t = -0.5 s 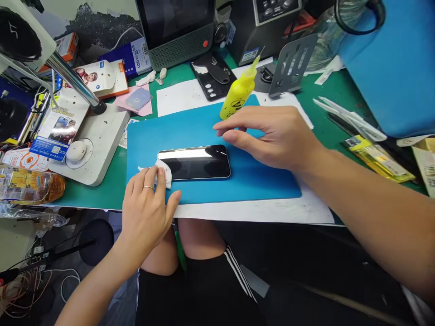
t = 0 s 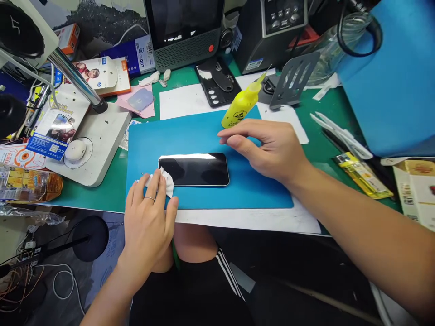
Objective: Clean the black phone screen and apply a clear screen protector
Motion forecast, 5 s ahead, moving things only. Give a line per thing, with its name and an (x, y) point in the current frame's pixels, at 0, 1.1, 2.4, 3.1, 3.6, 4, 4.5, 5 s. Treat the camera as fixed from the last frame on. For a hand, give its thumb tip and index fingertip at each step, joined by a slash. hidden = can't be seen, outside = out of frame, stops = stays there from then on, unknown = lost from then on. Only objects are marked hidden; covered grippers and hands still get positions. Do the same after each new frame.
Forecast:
white cleaning cloth: (164, 182) (201, 182) (193, 172) (183, 170) (186, 164) (195, 176) (195, 176) (191, 176)
left hand: (172, 200)/(166, 177) (202, 202)/(201, 173) (207, 203)/(201, 179) (186, 195)/(193, 176) (185, 177)/(187, 158) (190, 198)/(201, 175) (191, 206)/(204, 179) (183, 199)/(194, 174)
right hand: (227, 137)/(216, 142) (226, 138)/(214, 141) (220, 138)/(211, 132) (220, 138)/(213, 138) (220, 136)/(213, 138) (218, 136)/(211, 136) (216, 137)/(209, 136) (214, 138)/(206, 136)

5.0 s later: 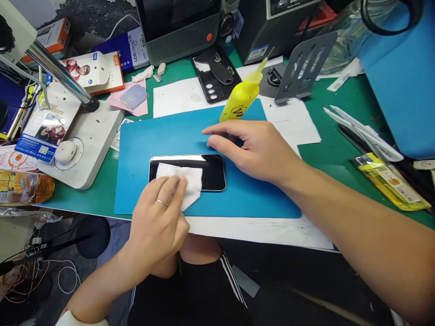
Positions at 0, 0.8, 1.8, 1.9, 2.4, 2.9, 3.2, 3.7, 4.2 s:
white cleaning cloth: (182, 182) (158, 170) (195, 166) (184, 165) (181, 175) (186, 174) (181, 169) (175, 166) (185, 166)
left hand: (173, 206)/(185, 179) (166, 196)/(166, 167) (193, 197)/(203, 167) (179, 194)/(191, 165) (164, 200)/(189, 178) (168, 201)/(192, 178) (165, 197)/(191, 174) (166, 189)/(186, 173) (187, 173)/(189, 171)
right hand: (207, 140)/(199, 138) (205, 136)/(197, 136) (218, 122)/(207, 148) (221, 121)/(208, 148) (217, 121)/(199, 140) (214, 124)/(198, 141) (214, 123)/(197, 141) (199, 150)/(194, 148) (187, 178)/(190, 157)

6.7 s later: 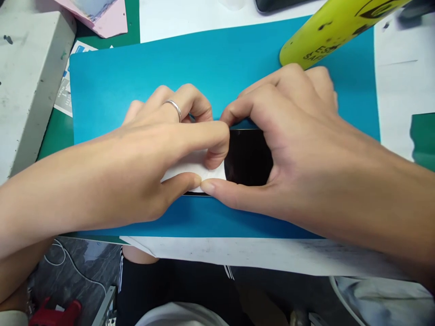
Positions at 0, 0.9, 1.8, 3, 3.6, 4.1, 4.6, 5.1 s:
white cleaning cloth: (197, 167) (197, 157) (200, 161) (204, 168) (205, 167) (202, 164) (200, 161) (203, 160)
left hand: (197, 172)/(203, 176) (210, 168)/(209, 169) (208, 165)/(213, 164) (207, 177)/(212, 172) (215, 178)/(212, 172) (212, 174)/(206, 167) (201, 172)/(206, 169) (205, 164)/(208, 164)
right hand: (198, 169)/(227, 145) (211, 153)/(227, 142) (215, 157)/(224, 142) (203, 174)/(221, 146) (206, 174)/(221, 144) (203, 175)/(221, 143) (202, 177)/(221, 141) (207, 168)/(222, 142)

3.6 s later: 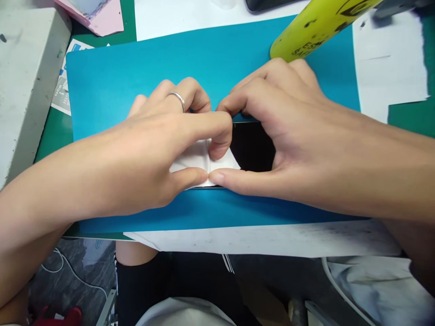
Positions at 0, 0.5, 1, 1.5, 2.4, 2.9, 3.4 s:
white cleaning cloth: (204, 159) (201, 157) (199, 155) (201, 153) (202, 165) (202, 162) (200, 145)
left hand: (214, 169)/(210, 165) (211, 165)/(205, 161) (200, 164)/(204, 162) (204, 156)/(207, 157) (203, 169)/(210, 166) (203, 170)/(211, 163) (195, 147)/(212, 139)
right hand: (205, 166)/(218, 138) (203, 167)/(217, 137) (201, 169)/(217, 134) (206, 161)/(218, 136) (201, 172)/(218, 134) (204, 170)/(217, 135) (238, 132)/(234, 140)

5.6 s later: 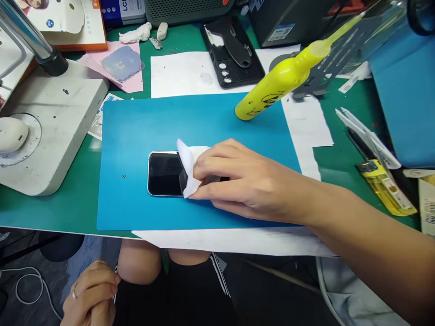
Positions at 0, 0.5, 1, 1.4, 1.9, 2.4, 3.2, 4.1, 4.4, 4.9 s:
white cleaning cloth: (191, 166) (195, 167) (211, 171) (212, 171) (149, 164) (179, 161) (193, 173) (170, 112) (171, 135) (159, 132)
black smartphone: (190, 174) (190, 174) (190, 174) (190, 174) (190, 174) (190, 174) (190, 174) (187, 176) (197, 175) (200, 174)
right hand: (210, 191)/(200, 203) (208, 190)/(196, 201) (224, 190)/(211, 202) (224, 193)/(206, 199) (161, 184)/(150, 188) (266, 119)/(231, 138) (215, 132)/(194, 135) (185, 195)/(174, 152) (190, 217)/(177, 152) (147, 214)/(159, 163)

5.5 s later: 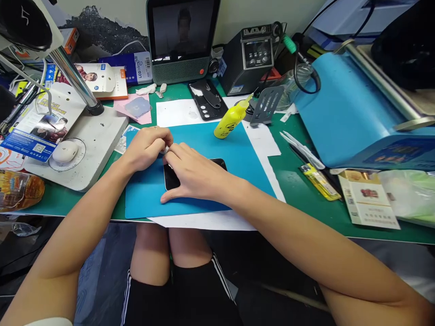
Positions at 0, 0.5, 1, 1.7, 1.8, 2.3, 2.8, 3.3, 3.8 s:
white cleaning cloth: (166, 149) (164, 152) (167, 148) (166, 146) (165, 144) (159, 130) (153, 121) (194, 149) (202, 150)
clear screen protector: hidden hidden hidden (228, 127) (223, 130) (204, 133) (179, 132) (190, 142) (195, 131)
left hand: (163, 145)/(167, 150) (163, 146)/(168, 151) (164, 143)/(169, 149) (164, 147)/(163, 139) (164, 149)/(163, 143) (154, 123)/(155, 128) (150, 119)/(148, 119) (184, 143)/(197, 133) (191, 153)/(199, 133)
right hand: (160, 202)/(165, 168) (161, 202)/(166, 170) (162, 200)/(165, 170) (241, 152)/(246, 82) (225, 154)/(241, 92) (208, 156)/(232, 87) (184, 159)/(184, 109) (196, 150)/(188, 135) (199, 148)/(197, 151)

